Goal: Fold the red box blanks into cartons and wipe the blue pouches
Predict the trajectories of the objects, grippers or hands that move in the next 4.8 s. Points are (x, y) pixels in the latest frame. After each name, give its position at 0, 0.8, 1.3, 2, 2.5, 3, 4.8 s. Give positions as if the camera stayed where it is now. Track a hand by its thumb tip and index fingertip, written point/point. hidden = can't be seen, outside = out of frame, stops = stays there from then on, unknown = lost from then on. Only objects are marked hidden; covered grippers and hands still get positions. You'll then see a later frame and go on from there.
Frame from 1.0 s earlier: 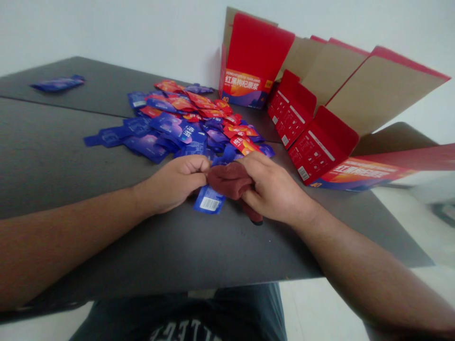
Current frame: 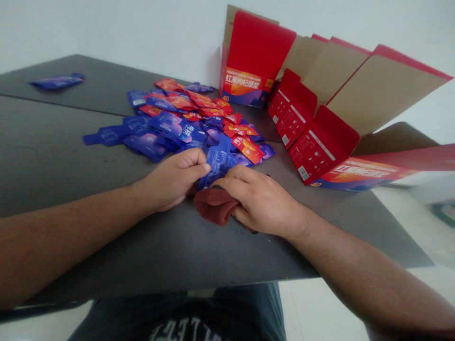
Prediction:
reddish-brown cloth: (216, 204) (229, 178) (224, 197) (220, 194) (221, 187) (231, 175) (212, 206)
blue pouch: (215, 169) (211, 185) (210, 166) (211, 164) (213, 161) (210, 187) (215, 166)
left hand: (215, 171)/(202, 170) (213, 170)/(203, 169) (211, 161)/(199, 163) (212, 164)/(201, 165) (211, 166)/(200, 168) (213, 172)/(201, 171) (214, 170)/(202, 170)
right hand: (232, 197)/(213, 187) (238, 183)/(226, 173) (238, 192)/(224, 185) (232, 191)/(218, 180) (231, 191)/(219, 178) (244, 179)/(231, 168) (228, 199)/(215, 189)

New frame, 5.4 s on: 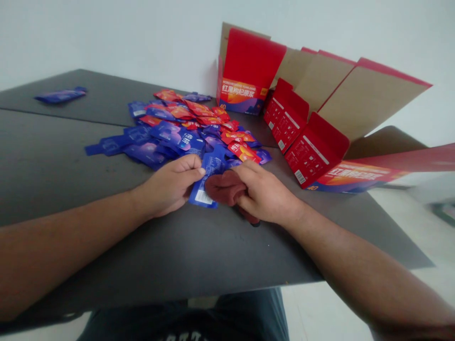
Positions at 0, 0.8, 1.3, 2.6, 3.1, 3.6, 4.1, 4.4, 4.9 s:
reddish-brown cloth: (226, 189) (226, 188) (240, 168) (236, 173) (232, 175) (217, 200) (235, 172) (235, 172) (247, 171)
blue pouch: (207, 178) (210, 186) (212, 191) (210, 190) (210, 195) (211, 172) (210, 185) (210, 193) (214, 190)
right hand: (236, 196)/(224, 187) (240, 187)/(230, 178) (243, 176)/(233, 166) (241, 182)/(233, 175) (241, 182)/(233, 174) (232, 199)/(222, 191) (240, 184)/(229, 174) (240, 181)/(230, 172) (243, 170)/(232, 157)

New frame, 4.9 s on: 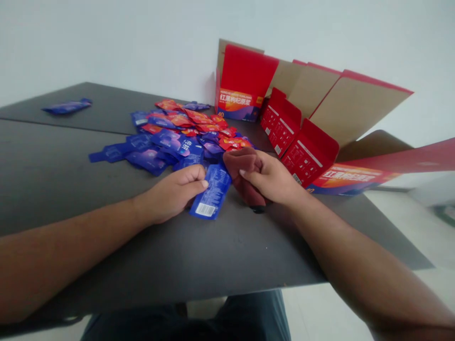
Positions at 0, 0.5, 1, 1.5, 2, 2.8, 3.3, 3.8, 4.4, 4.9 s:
reddish-brown cloth: (244, 174) (235, 211) (235, 196) (237, 190) (234, 178) (230, 185) (217, 201) (216, 210) (207, 219) (212, 204)
blue pouch: (212, 193) (210, 171) (211, 193) (208, 196) (208, 202) (206, 202) (208, 181) (205, 180) (206, 181) (211, 174)
left hand: (209, 184)/(198, 186) (204, 175)/(202, 179) (210, 188)/(214, 171) (207, 178)/(198, 186) (208, 183)/(198, 189) (206, 181)/(200, 188) (204, 175)/(195, 182) (203, 171)/(194, 175) (202, 172)/(193, 178) (203, 173)/(195, 182)
right hand: (239, 173)/(229, 161) (237, 197)/(227, 190) (227, 186)/(221, 181) (230, 183)/(225, 168) (241, 185)/(232, 175) (239, 191)/(231, 182) (228, 204)/(216, 193) (229, 206)/(217, 199) (225, 208)/(212, 199) (221, 208)/(212, 198)

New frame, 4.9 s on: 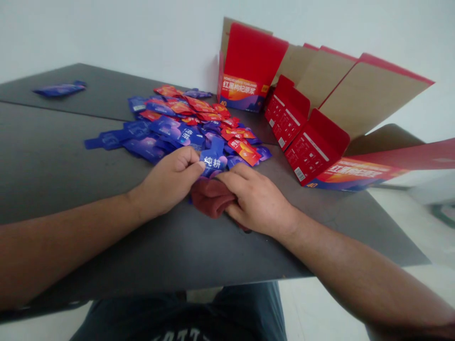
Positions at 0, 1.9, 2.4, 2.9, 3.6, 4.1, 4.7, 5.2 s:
reddish-brown cloth: (213, 196) (248, 166) (245, 170) (244, 172) (242, 171) (238, 171) stops
blue pouch: (212, 165) (186, 141) (43, 96) (47, 76) (55, 83) (61, 88) stops
left hand: (204, 164)/(196, 173) (184, 132)/(175, 137) (50, 92)/(36, 99) (46, 70)/(27, 61) (106, 100)/(101, 99) (111, 139)/(111, 123) (105, 152)/(87, 155) (127, 149)/(119, 141)
right hand: (222, 200)/(213, 189) (245, 159)/(241, 146) (239, 160)/(237, 150) (237, 159)/(236, 152) (237, 163)/(233, 151) (237, 169)/(227, 153) (237, 168)/(226, 153) (235, 169)/(224, 155)

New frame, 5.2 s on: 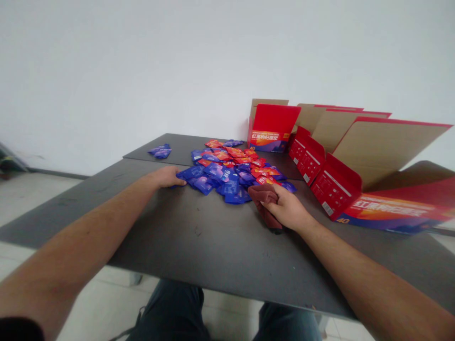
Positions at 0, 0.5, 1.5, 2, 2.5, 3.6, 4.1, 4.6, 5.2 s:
reddish-brown cloth: (264, 203) (268, 204) (265, 215) (265, 199) (258, 208) (260, 206) (257, 211) (258, 210) (260, 206)
blue pouch: (181, 178) (189, 156) (244, 204) (244, 209) (242, 218) stops
left hand: (187, 184)/(183, 179) (173, 155)/(177, 153) (242, 193)/(239, 200) (240, 199)/(233, 204) (241, 205)/(235, 211) (240, 204)/(233, 209) stops
right hand: (262, 201)/(253, 189) (262, 197)/(258, 189) (260, 205)/(254, 202) (268, 204)/(261, 192) (267, 209)/(257, 201) (267, 212)/(259, 205) (267, 214)/(258, 207) (266, 213)/(257, 206) (267, 211)/(261, 205)

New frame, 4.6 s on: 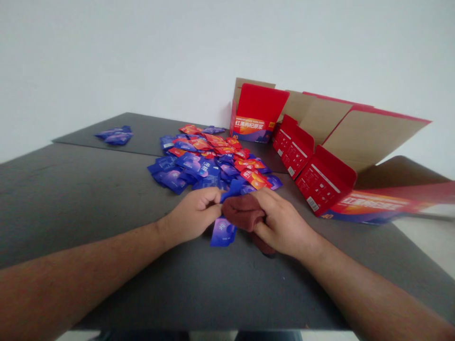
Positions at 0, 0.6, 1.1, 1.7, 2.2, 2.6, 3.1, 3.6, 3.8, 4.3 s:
reddish-brown cloth: (244, 213) (247, 207) (241, 216) (241, 218) (249, 204) (242, 216) (248, 204) (243, 214) (247, 205) (246, 207)
right hand: (254, 216)/(244, 208) (254, 213)/(248, 207) (254, 217)/(246, 212) (253, 216)/(245, 212) (255, 209)/(245, 199) (253, 215)/(246, 210) (253, 211)/(244, 200) (252, 215)/(247, 210) (254, 212)/(245, 203) (253, 212)/(246, 205)

